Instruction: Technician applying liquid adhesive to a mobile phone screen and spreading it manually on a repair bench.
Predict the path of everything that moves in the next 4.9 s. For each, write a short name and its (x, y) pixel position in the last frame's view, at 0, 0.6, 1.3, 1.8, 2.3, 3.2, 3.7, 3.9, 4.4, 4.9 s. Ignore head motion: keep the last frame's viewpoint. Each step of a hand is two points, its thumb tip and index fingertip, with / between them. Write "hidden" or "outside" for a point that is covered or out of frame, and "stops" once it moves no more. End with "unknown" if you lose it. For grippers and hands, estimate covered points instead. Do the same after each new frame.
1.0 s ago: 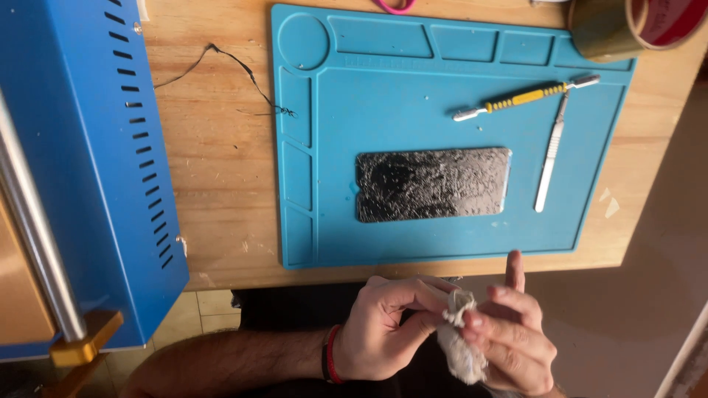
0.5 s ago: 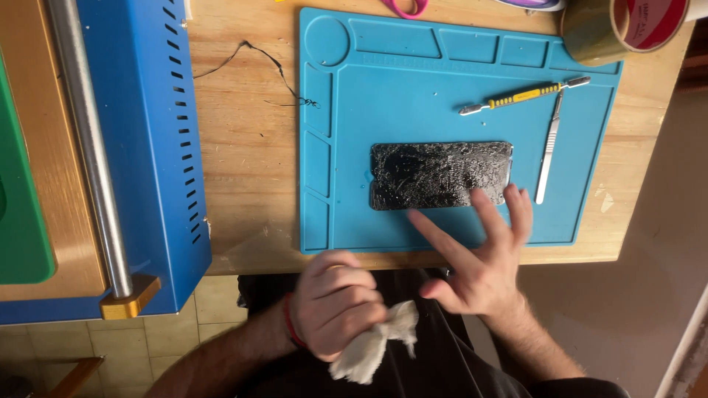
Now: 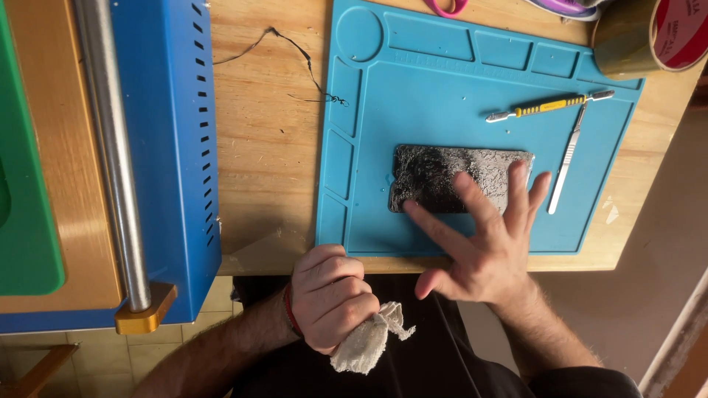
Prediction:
crumpled white tissue: (368, 339) (390, 352) (422, 295) (435, 269) (423, 259) (424, 260) (466, 266) (473, 261) (475, 260) (412, 315)
left hand: (370, 331)/(372, 303) (380, 328)/(376, 304) (407, 283)/(389, 264) (414, 260)/(393, 250) (409, 257)/(390, 255) (396, 253)/(394, 249) (405, 242)/(396, 242) (410, 241)/(397, 239) (411, 245)/(396, 235) (363, 323)/(387, 264)
right hand: (416, 294)/(407, 207) (397, 284)/(398, 186) (427, 260)/(410, 158) (421, 246)/(419, 133) (467, 323)/(432, 210) (479, 292)/(485, 195) (491, 285)/(500, 247) (479, 294)/(489, 257) (466, 298)/(477, 242) (360, 359)/(345, 330)

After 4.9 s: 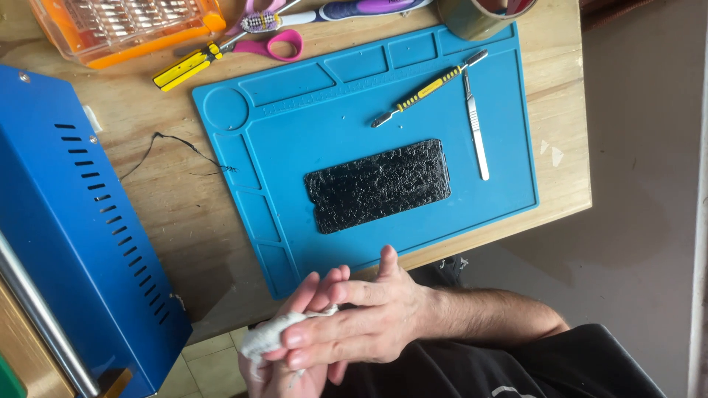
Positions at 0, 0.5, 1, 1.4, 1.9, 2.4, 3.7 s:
crumpled white tissue: (274, 335) (314, 308) (348, 307) (298, 346) (247, 302) hidden outside
left hand: (286, 347)/(314, 284) (313, 309)/(328, 261) (360, 318)/(360, 245) (335, 315)/(365, 283) (316, 264)/(323, 258) (307, 242)/(280, 217) outside
right hand: (326, 377)/(294, 355) (371, 339)/(345, 327) (383, 296)/(363, 289) (363, 311)/(371, 303) (340, 269)/(339, 261) outside (437, 260)/(431, 257)

